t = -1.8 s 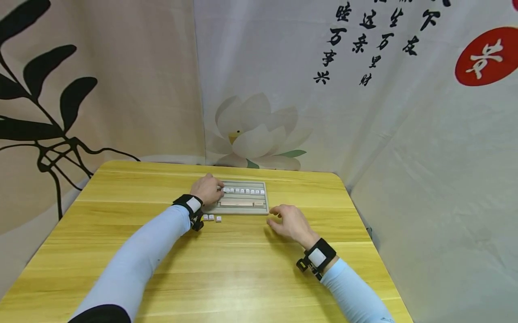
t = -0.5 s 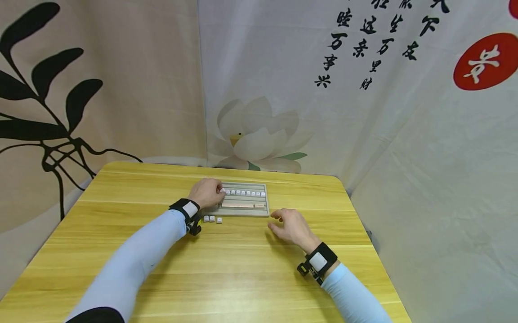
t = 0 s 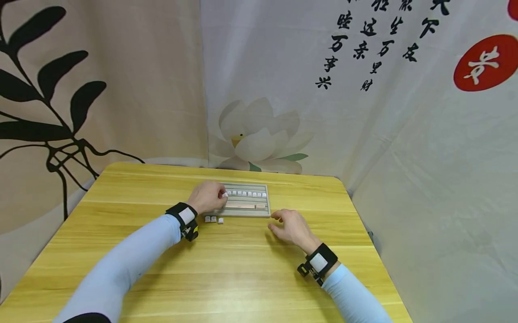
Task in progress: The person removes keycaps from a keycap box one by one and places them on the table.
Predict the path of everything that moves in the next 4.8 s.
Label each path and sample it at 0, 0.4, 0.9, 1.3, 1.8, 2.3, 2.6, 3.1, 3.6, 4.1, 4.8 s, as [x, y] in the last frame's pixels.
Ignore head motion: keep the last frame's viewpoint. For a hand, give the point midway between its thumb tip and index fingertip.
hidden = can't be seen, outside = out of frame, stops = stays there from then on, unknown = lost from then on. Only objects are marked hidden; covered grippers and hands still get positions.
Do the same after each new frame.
small white keycap: [225, 195] [226, 204] [227, 216] [227, 220] stops
left hand: [222, 197] [223, 206] [224, 218] [223, 223] [223, 223] [223, 222] [218, 215] [215, 213] stops
right hand: [267, 221] [267, 221] [266, 222] [264, 223] [261, 224] [257, 223] [254, 219] [248, 204] [239, 191] [229, 190] [226, 191]

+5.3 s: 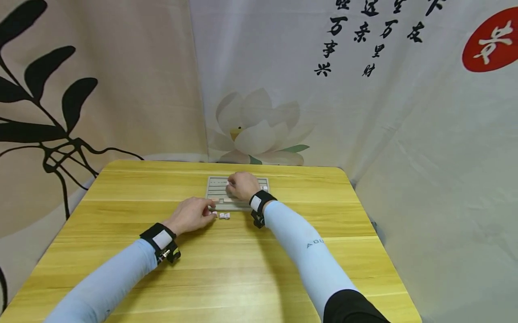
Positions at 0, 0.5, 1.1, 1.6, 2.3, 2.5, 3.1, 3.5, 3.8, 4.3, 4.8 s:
small white keycap: [228, 183] [231, 187] [233, 201] [234, 212] [234, 216] stops
right hand: [225, 184] [229, 189] [229, 202] [231, 213] [232, 219] [233, 219] [231, 206] [234, 192] [235, 187] [232, 186] [230, 188]

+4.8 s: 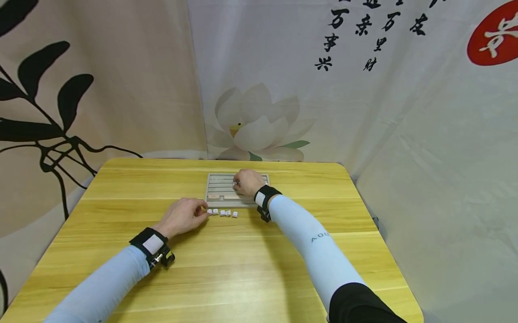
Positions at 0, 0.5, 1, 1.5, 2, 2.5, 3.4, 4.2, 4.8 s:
small white keycap: [235, 183] [235, 182] [236, 181] [239, 185] [240, 195] [240, 208] [241, 214] stops
right hand: [230, 185] [231, 184] [232, 182] [235, 187] [235, 197] [237, 210] [237, 217] [237, 214] [237, 202]

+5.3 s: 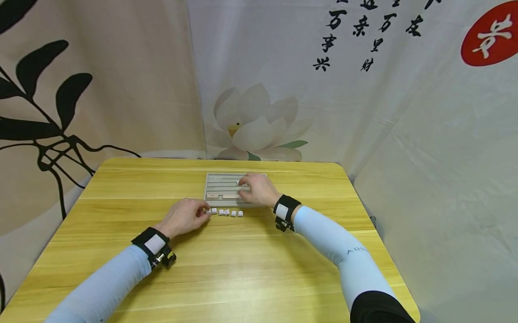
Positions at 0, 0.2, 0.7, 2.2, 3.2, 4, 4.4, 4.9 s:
small white keycap: [239, 182] [239, 182] [239, 182] [238, 181] [243, 184] [243, 190] [241, 193] [245, 196]
right hand: [236, 188] [235, 186] [235, 182] [233, 183] [239, 185] [239, 191] [237, 195] [241, 198]

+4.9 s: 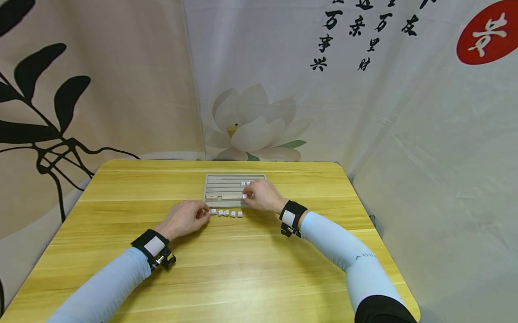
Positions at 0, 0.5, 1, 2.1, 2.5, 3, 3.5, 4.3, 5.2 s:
small white keycap: [244, 196] [244, 203] [246, 212] stops
right hand: [240, 198] [241, 205] [242, 214] [242, 202] [244, 195] [244, 193] [242, 191] [242, 185] [239, 183]

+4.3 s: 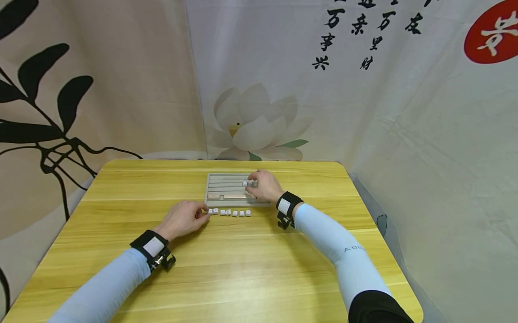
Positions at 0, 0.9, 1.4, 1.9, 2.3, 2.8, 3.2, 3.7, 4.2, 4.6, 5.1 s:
small white keycap: [244, 183] [244, 183] [245, 183] [245, 183] [245, 183] [246, 183] [246, 181] [249, 182] [252, 187] [253, 191] [255, 199]
right hand: [243, 184] [241, 183] [240, 185] [241, 184] [241, 184] [241, 183] [242, 181] [244, 182] [248, 188] [249, 192] [251, 200]

